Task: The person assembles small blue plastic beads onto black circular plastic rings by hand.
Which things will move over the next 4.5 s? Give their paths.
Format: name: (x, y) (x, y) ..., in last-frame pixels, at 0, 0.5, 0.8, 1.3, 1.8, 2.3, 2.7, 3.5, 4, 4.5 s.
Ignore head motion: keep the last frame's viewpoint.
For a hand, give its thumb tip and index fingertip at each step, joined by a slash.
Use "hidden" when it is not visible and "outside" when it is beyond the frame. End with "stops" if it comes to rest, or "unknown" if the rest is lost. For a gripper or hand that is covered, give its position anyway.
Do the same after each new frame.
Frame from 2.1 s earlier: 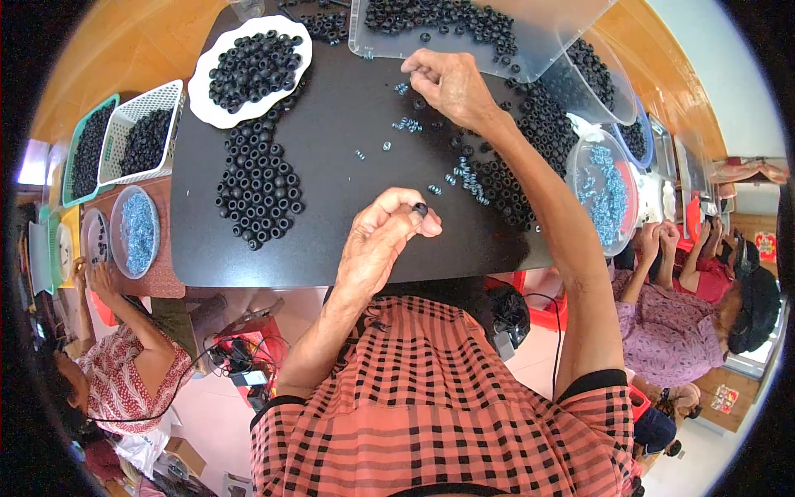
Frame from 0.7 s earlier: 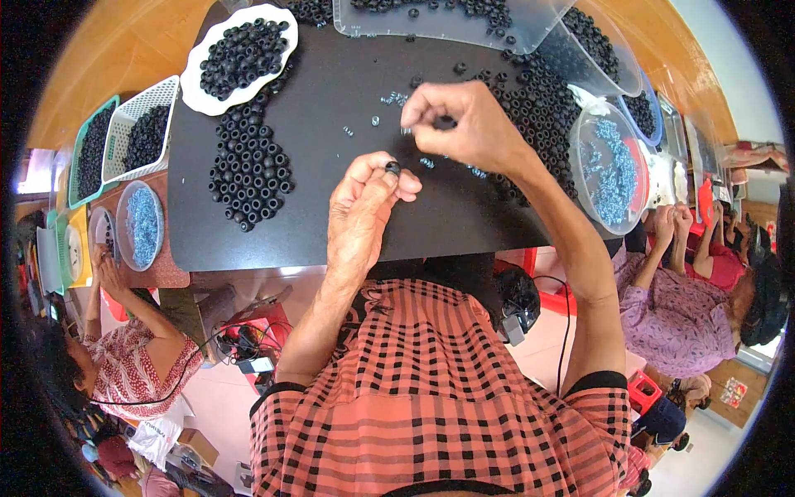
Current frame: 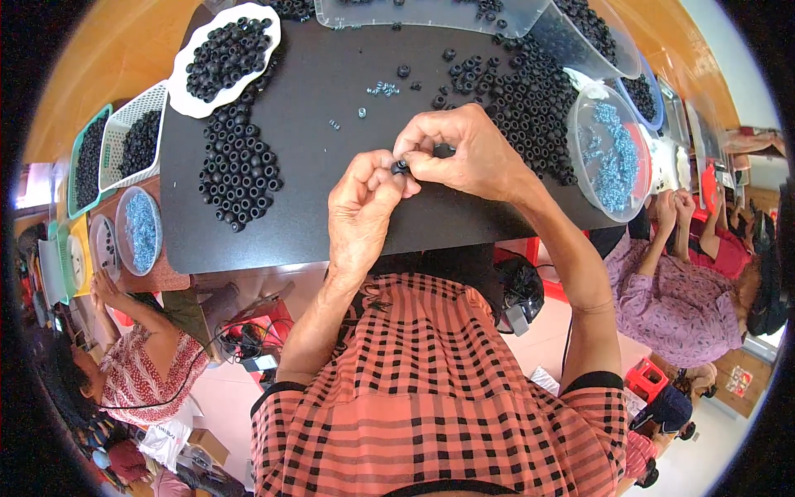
small black plastic plug: (396, 26) (396, 26) (396, 26) (398, 34) (405, 91) (410, 163) (408, 166) hidden hidden hidden
right hand: (410, 160)/(406, 159) (401, 163)/(400, 159) (420, 60)/(418, 51) (402, 39)/(401, 31) (413, 93)/(405, 90) (416, 165)/(409, 161) (419, 169)/(412, 160) (413, 166)/(408, 155) (418, 171)/(413, 165) (413, 177)/(405, 158)

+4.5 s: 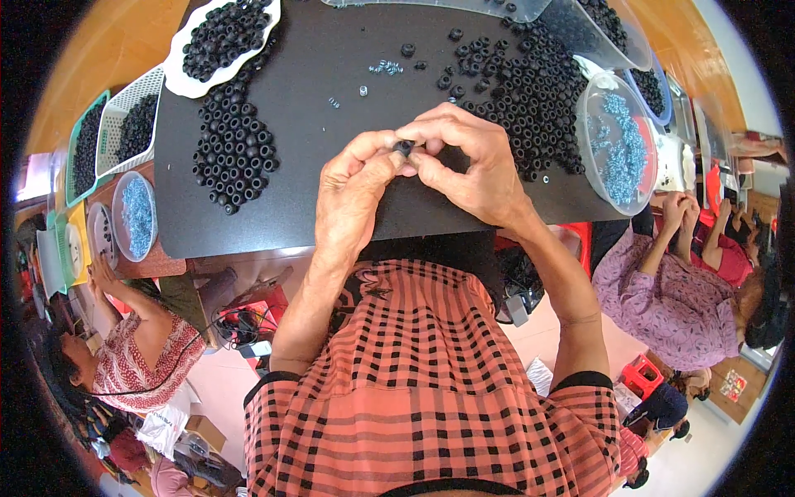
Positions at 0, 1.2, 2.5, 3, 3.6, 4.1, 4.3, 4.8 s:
black plastic ring: (402, 147) (536, 30) hidden hidden hidden hidden hidden hidden
black plastic ring: (407, 50) (407, 50) (404, 50) (383, 88) (386, 131) (384, 135) (384, 132) (398, 129)
small blue coil bead: hidden hidden (363, 27) (363, 27) (363, 27) (373, 32) (392, 65) (399, 123)
left hand: (392, 156)/(400, 138) (368, 142)/(403, 141) (398, 156)/(421, 157) (370, 129)/(393, 117) (381, 138)/(387, 123) (381, 143)/(392, 132) (379, 138)/(390, 127) (395, 137)/(401, 124)
right hand: (415, 159)/(406, 139) (529, 45)/(539, 24) (415, 48)/(406, 36) (400, 100)/(389, 73) (399, 50)/(389, 35) (389, 37)/(381, 25) (403, 68)/(395, 59) (408, 132)/(403, 117)

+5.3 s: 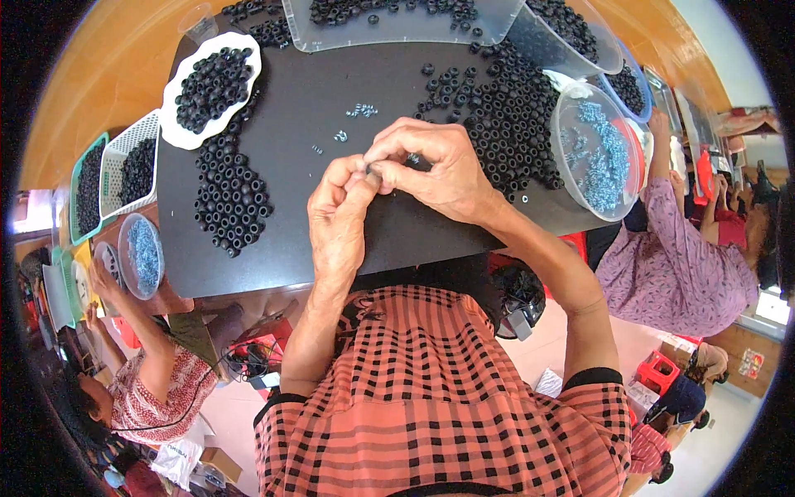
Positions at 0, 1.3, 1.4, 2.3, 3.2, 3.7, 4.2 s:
black plastic ring: (371, 170) (378, 191) (377, 191) (379, 171) (383, 173) stops
small black plastic plug: hidden (427, 96) (425, 96) (389, 164) (383, 166) (384, 165) hidden
left hand: (367, 175)/(372, 163) (374, 197)/(381, 188) (373, 195)/(380, 187) (372, 175)/(381, 165) (382, 179)/(387, 169) stops
right hand: (383, 165)/(374, 161) (434, 103)/(433, 94) (432, 102)/(432, 93) (394, 172)/(382, 164) (392, 165)/(387, 162) stops

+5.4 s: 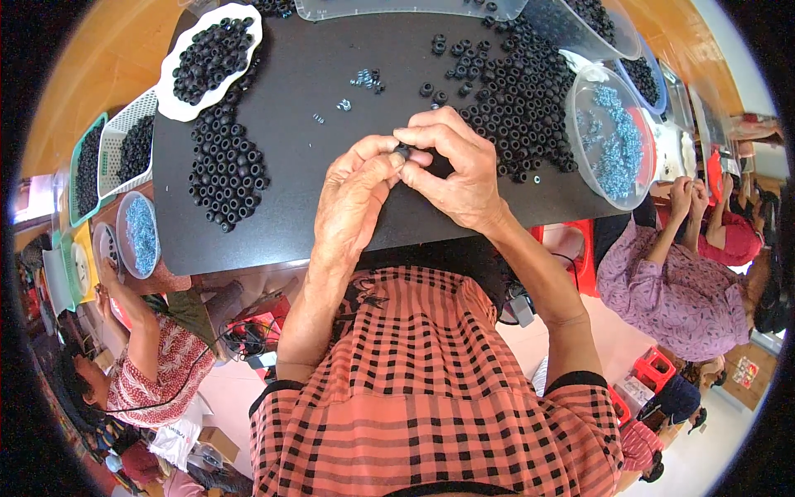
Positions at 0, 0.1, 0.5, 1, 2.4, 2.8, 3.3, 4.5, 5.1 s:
black plastic ring: (402, 150) (404, 155) (402, 152) outside hidden hidden hidden hidden hidden
black plastic ring: (437, 48) (437, 48) (437, 48) (437, 48) (437, 48) (437, 48) (439, 42) (388, 134) (389, 148)
left hand: (389, 158)/(406, 146) (391, 159)/(409, 149) (390, 157)/(405, 149) (372, 151)/(391, 144) (387, 158)/(407, 151) (384, 158)/(404, 153) (382, 152)/(402, 149) (371, 138)/(389, 127) (376, 147)/(389, 137)
right hand: (404, 165)/(401, 138) (403, 167)/(400, 143) (403, 166)/(399, 140) (568, 7)/outside (383, 71)/(375, 64) (464, 15)/(458, 5) (442, 49)/(434, 39) (398, 141)/(397, 123) (405, 132)/(396, 122)

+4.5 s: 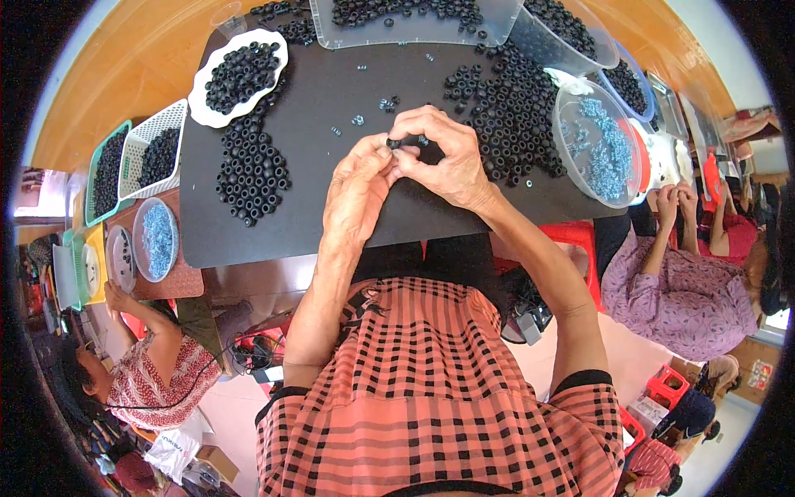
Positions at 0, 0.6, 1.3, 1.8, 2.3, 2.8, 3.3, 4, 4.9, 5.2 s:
black plastic ring: (394, 143) (394, 155) (395, 158) (391, 152) (390, 158) (388, 157) (389, 156) (383, 151) (396, 159) (396, 157)
small blue coil bead: (430, 57) (430, 57) (441, 47) (391, 112) (393, 140) hidden hidden hidden hidden hidden
left hand: (380, 148)/(394, 140) (384, 157)/(394, 149) (388, 163)/(401, 157) (385, 157)/(396, 150) (386, 162)/(396, 154) (381, 162)/(390, 155) (383, 162)/(392, 152) (377, 159)/(382, 147) (390, 162)/(402, 156) (392, 162)/(403, 156)
right hand: (402, 151)/(401, 134) (408, 144)/(400, 134) (449, 53)/(448, 47) (408, 127)/(400, 120) (397, 164)/(397, 152) (450, 99)/(444, 87) (432, 102)/(427, 93) (432, 175)/(423, 163) (405, 152)/(396, 146) (409, 152)/(403, 147)

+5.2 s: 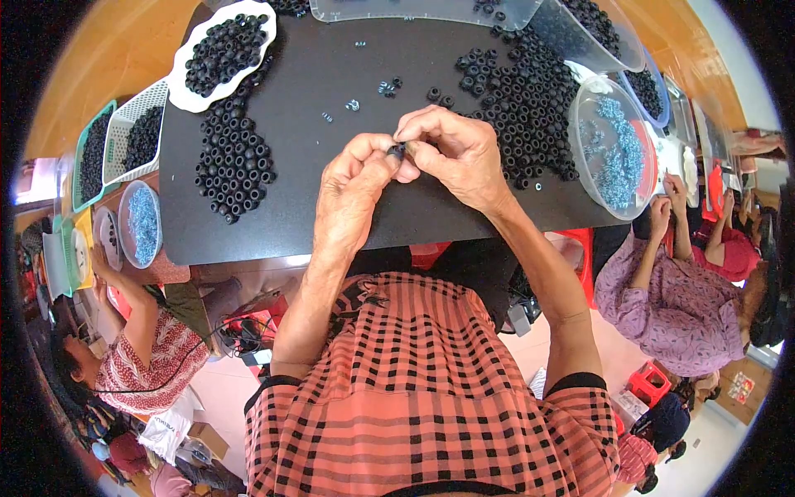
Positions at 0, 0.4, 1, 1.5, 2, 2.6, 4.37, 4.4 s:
right hand: (410, 145)/(404, 139) (410, 152)/(406, 146) (406, 160)/(396, 137) (402, 169)/(394, 138) (407, 154)/(398, 141) (409, 156)/(402, 132) (402, 165)/(397, 141) (401, 165)/(397, 141)

